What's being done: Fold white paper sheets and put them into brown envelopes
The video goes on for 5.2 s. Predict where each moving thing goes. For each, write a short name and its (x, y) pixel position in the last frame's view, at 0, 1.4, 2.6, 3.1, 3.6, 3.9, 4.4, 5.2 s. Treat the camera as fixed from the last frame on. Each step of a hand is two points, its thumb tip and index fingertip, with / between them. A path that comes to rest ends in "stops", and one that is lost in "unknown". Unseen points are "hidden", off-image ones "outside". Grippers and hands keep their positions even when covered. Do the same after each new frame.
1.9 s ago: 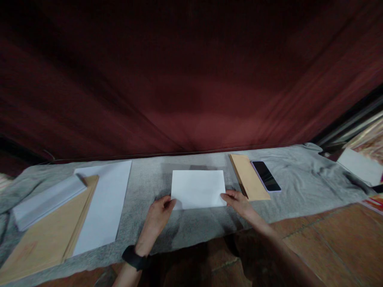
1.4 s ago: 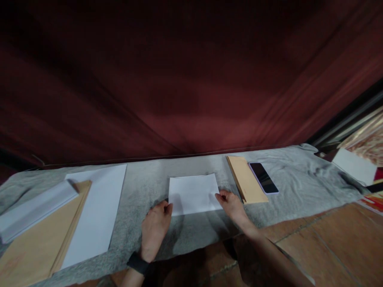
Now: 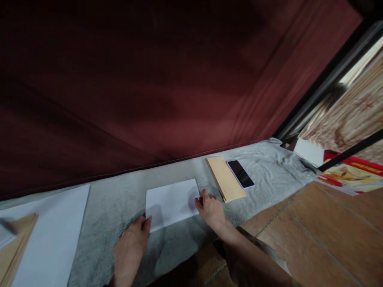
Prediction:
right hand: (198, 201)/(201, 196) (192, 204)/(188, 193) (190, 204)/(187, 192) (188, 206)/(188, 194) (187, 206)/(188, 193) (187, 205)/(188, 193) (179, 208)/(189, 191) (180, 208)/(188, 191)

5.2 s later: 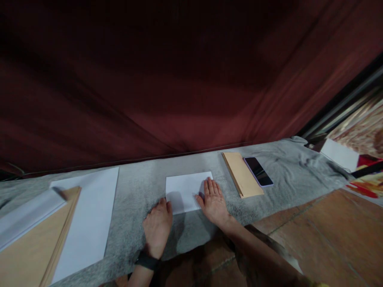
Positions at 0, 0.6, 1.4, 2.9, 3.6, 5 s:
left hand: (167, 204)/(165, 206) (167, 204)/(164, 205) (168, 203)/(164, 204) (195, 205)/(197, 190) (195, 206)/(195, 191) (190, 210)/(193, 192)
right hand: (197, 196)/(205, 182) (197, 196)/(205, 182) (198, 196)/(205, 181) (200, 196)/(205, 182) (199, 196)/(205, 181) (188, 199)/(190, 186)

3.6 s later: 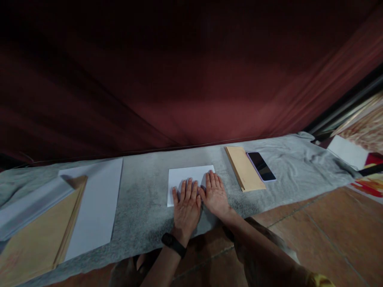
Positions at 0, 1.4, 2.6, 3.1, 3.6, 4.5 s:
left hand: (197, 198)/(197, 184) (191, 201)/(195, 184) (191, 199)/(191, 185) (187, 201)/(186, 185) (180, 202)/(178, 187) (175, 205)/(173, 188)
right hand: (200, 188)/(207, 174) (190, 191)/(192, 179) (197, 194)/(197, 179) (198, 195)/(198, 180) (203, 193)/(203, 179) (208, 192)/(207, 178)

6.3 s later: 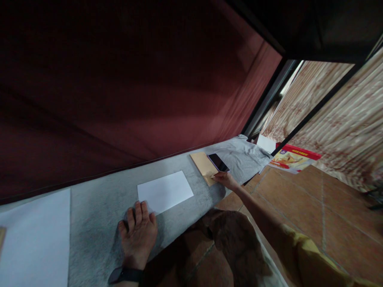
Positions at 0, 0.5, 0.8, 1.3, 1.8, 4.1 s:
large brown envelopes: (2, 238) (2, 238) (2, 238) (2, 238) (2, 238) outside
left hand: (150, 216)/(143, 205) (150, 216)/(145, 204) (150, 216)/(145, 204) (150, 216)/(144, 205) (150, 216)/(143, 204) outside
right hand: (213, 179)/(212, 180) (213, 180)/(211, 179) (212, 181)/(211, 180) (214, 184)/(210, 181) (190, 188)/(184, 181) (172, 205)/(166, 196)

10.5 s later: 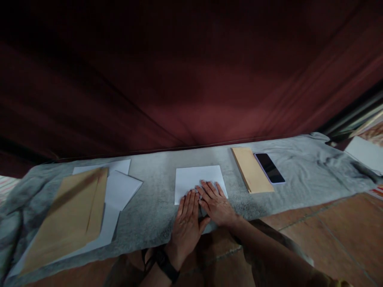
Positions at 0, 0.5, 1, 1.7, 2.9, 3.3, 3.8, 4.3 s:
left hand: (208, 219)/(200, 195) (196, 220)/(185, 198) (197, 219)/(189, 197) (196, 226)/(189, 202) (196, 215)/(196, 197) (200, 221)/(198, 201) (193, 209)/(197, 199) (195, 205)/(202, 195)
right hand: (202, 202)/(197, 189) (208, 202)/(206, 187) (205, 211)/(200, 193) (212, 214)/(207, 196) (208, 212)/(202, 196) (211, 212)/(204, 200) (218, 201)/(209, 194) (218, 197)/(211, 195)

